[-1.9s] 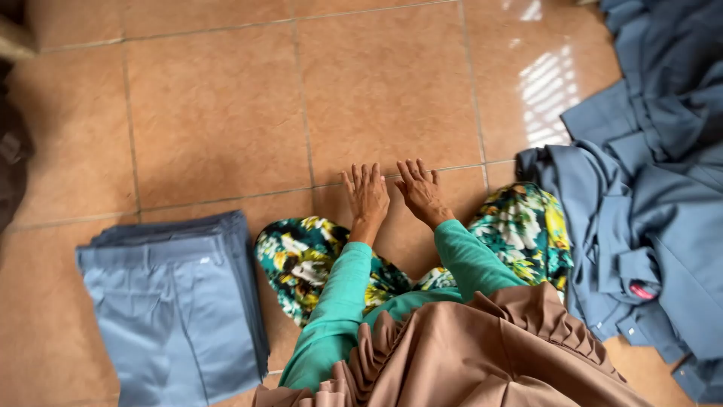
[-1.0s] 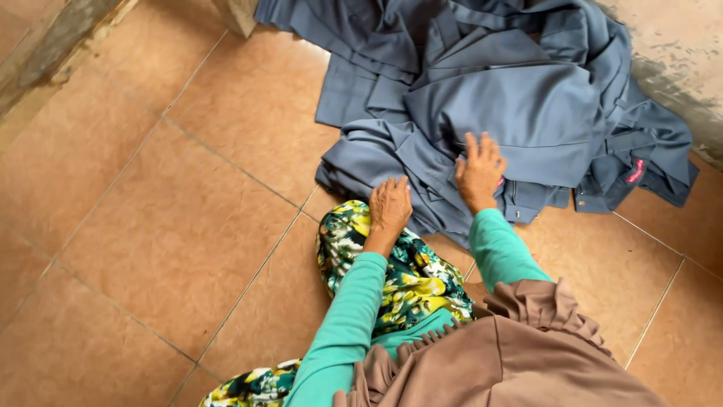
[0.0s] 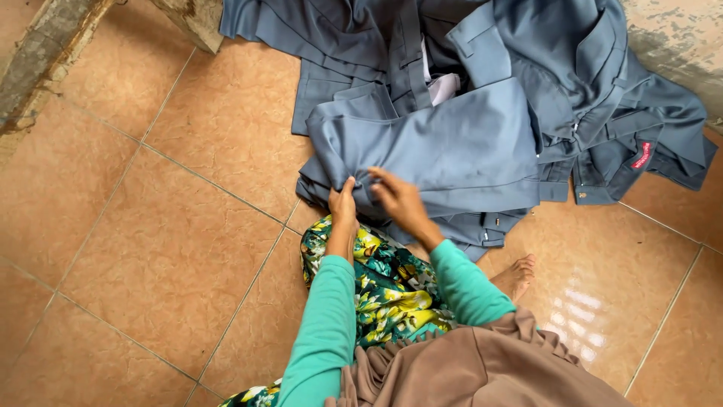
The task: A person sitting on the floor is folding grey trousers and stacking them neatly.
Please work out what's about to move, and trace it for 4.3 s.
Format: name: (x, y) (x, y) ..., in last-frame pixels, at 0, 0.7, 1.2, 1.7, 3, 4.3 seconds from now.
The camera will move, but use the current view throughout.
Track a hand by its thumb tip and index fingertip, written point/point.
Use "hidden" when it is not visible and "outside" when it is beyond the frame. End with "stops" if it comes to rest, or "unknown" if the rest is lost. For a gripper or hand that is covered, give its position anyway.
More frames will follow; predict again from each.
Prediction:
grey trousers with flap back pocket: (429, 153) (401, 135) (369, 148) (357, 153) (328, 164) (323, 179)
left hand: (350, 175)/(341, 176) (343, 164)/(329, 151) (338, 175)/(304, 166) (353, 191)/(316, 179) (278, 211)/(288, 207) (295, 227)/(284, 218)
right hand: (375, 190)/(367, 171) (475, 153)/(499, 126) (347, 209)/(336, 193) (378, 165)/(366, 144) (352, 181)/(338, 165) (304, 247)/(282, 244)

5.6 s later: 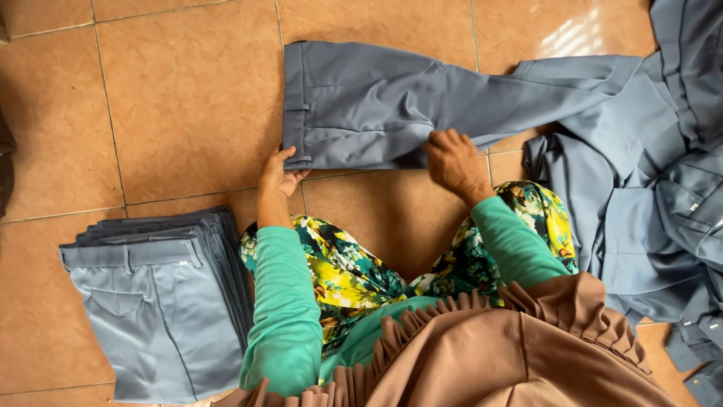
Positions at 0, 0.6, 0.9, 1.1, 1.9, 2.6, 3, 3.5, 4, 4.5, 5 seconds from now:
grey trousers with flap back pocket: (435, 104) (415, 99) (421, 102) (417, 113) (338, 135) (317, 141) (320, 135) (347, 134) (363, 149) (329, 162) (304, 164)
left hand: (293, 147)/(287, 140) (227, 161)/(230, 163) (333, 160)/(360, 170) (353, 145)/(359, 163) (303, 172)/(313, 186) (292, 173)/(301, 188) (310, 170)/(312, 187) (324, 179)/(350, 195) (434, 194)/(432, 176) (379, 161)/(393, 159) (323, 186)/(314, 172)
right hand: (429, 148)/(426, 152) (398, 154)/(403, 160) (387, 158)/(394, 165) (387, 172)/(392, 177) (382, 180)/(383, 183) (464, 129)/(465, 117) (490, 112)/(519, 100) (559, 134)/(571, 120) (618, 120)/(661, 74) (411, 161)/(427, 113) (443, 179)/(459, 157)

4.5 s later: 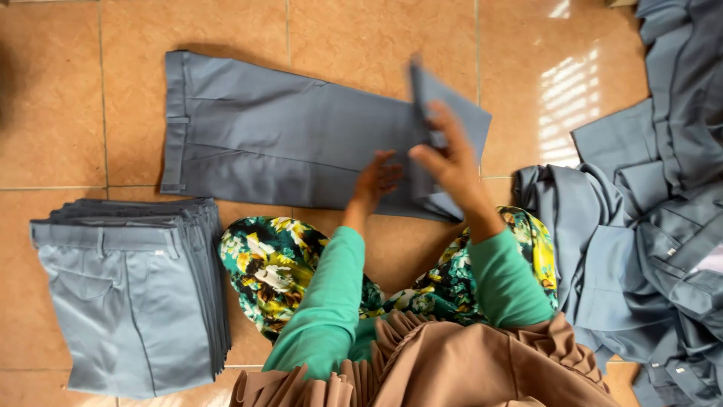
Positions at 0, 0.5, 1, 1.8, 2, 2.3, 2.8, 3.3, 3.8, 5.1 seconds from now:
grey trousers with flap back pocket: (333, 141) (305, 145) (311, 142) (311, 138) (315, 139) (313, 138) (372, 141) (371, 155) (386, 149) (347, 165)
left hand: (379, 151)/(392, 153) (320, 170)/(313, 155) (317, 174)/(313, 176) (337, 144)/(326, 131) (315, 179)/(305, 161) (318, 183)/(316, 167) (375, 199)/(378, 175) (443, 236)/(435, 236) (349, 191)/(351, 186) (325, 195)/(312, 188)
right hand: (415, 145)/(437, 101) (437, 177)/(455, 159) (439, 180)/(450, 168) (440, 184)/(452, 166) (440, 180)/(452, 166) (443, 177)/(452, 173) (504, 158)/(514, 150) (372, 170)/(376, 153) (403, 205)/(404, 173) (415, 222)/(397, 185)

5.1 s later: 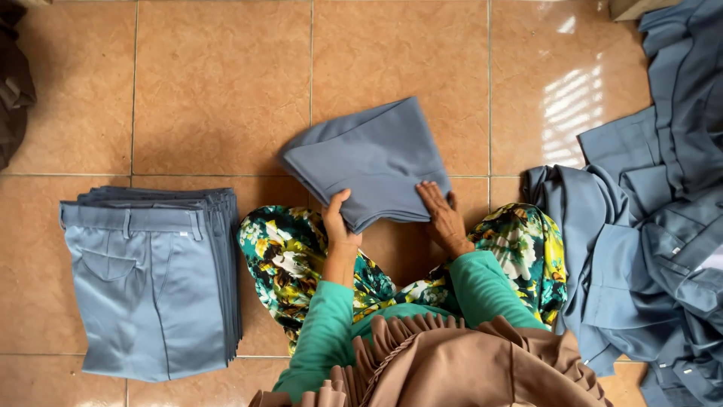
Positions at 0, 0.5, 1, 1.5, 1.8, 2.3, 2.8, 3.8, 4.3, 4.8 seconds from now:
grey trousers with flap back pocket: (371, 162) (389, 151) (407, 147) (408, 152) (410, 150) (415, 146) (410, 141) (394, 176) (406, 173) (200, 181)
left hand: (350, 189)/(336, 182) (450, 173)/(441, 156) (360, 188)/(356, 192) (420, 212)/(415, 183) (441, 232)/(440, 195) (434, 196)/(435, 169) (417, 190)/(418, 161) (390, 237)/(372, 232) (360, 238)/(361, 226) (163, 355)/(142, 326)
right hand: (434, 221)/(418, 184) (425, 209)/(426, 206) (449, 196)/(448, 197) (462, 170)/(473, 162) (469, 154)/(481, 141) (441, 160)/(455, 139) (440, 182)/(480, 154) (460, 173)/(466, 177) (457, 147)/(459, 148) (194, 173)/(188, 150)

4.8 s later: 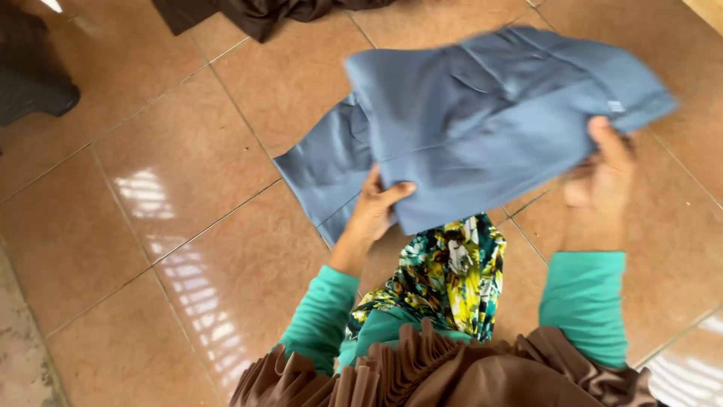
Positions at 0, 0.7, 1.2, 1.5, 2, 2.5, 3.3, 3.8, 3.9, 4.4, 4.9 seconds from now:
grey trousers with flap back pocket: (497, 124) (367, 168) (353, 160) stops
left hand: (411, 191)/(403, 160) (327, 227)/(301, 210) (401, 165)/(398, 139) (415, 163)/(413, 138) (492, 180)/(501, 156) (544, 254)/(546, 239) outside outside outside outside outside
right hand: (599, 126)/(609, 110) (425, 180)/(438, 172) (423, 156)/(430, 131) (423, 164)/(429, 138) (498, 182)/(519, 162) (547, 259)/(568, 250) outside outside outside outside outside

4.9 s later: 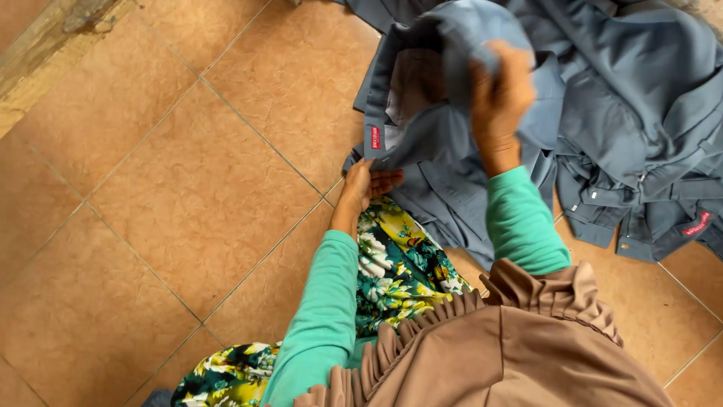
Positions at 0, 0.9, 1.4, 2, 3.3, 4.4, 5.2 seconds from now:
grey trousers with white lining and red label: (469, 96) (455, 114) (399, 127) (353, 163) (244, 241) (192, 290) (164, 303)
left hand: (370, 159)/(385, 160) (359, 162)/(341, 152) (263, 198)/(248, 186) (267, 222)/(287, 226) (192, 308)/(214, 302) (195, 304)/(221, 295) (166, 316)/(190, 303)
right hand: (475, 61)/(486, 46) (371, 179)/(371, 159) (360, 178)/(344, 156) (305, 237)/(292, 217) (299, 260)/(278, 255) (321, 224)/(313, 222) (307, 237)/(297, 230)

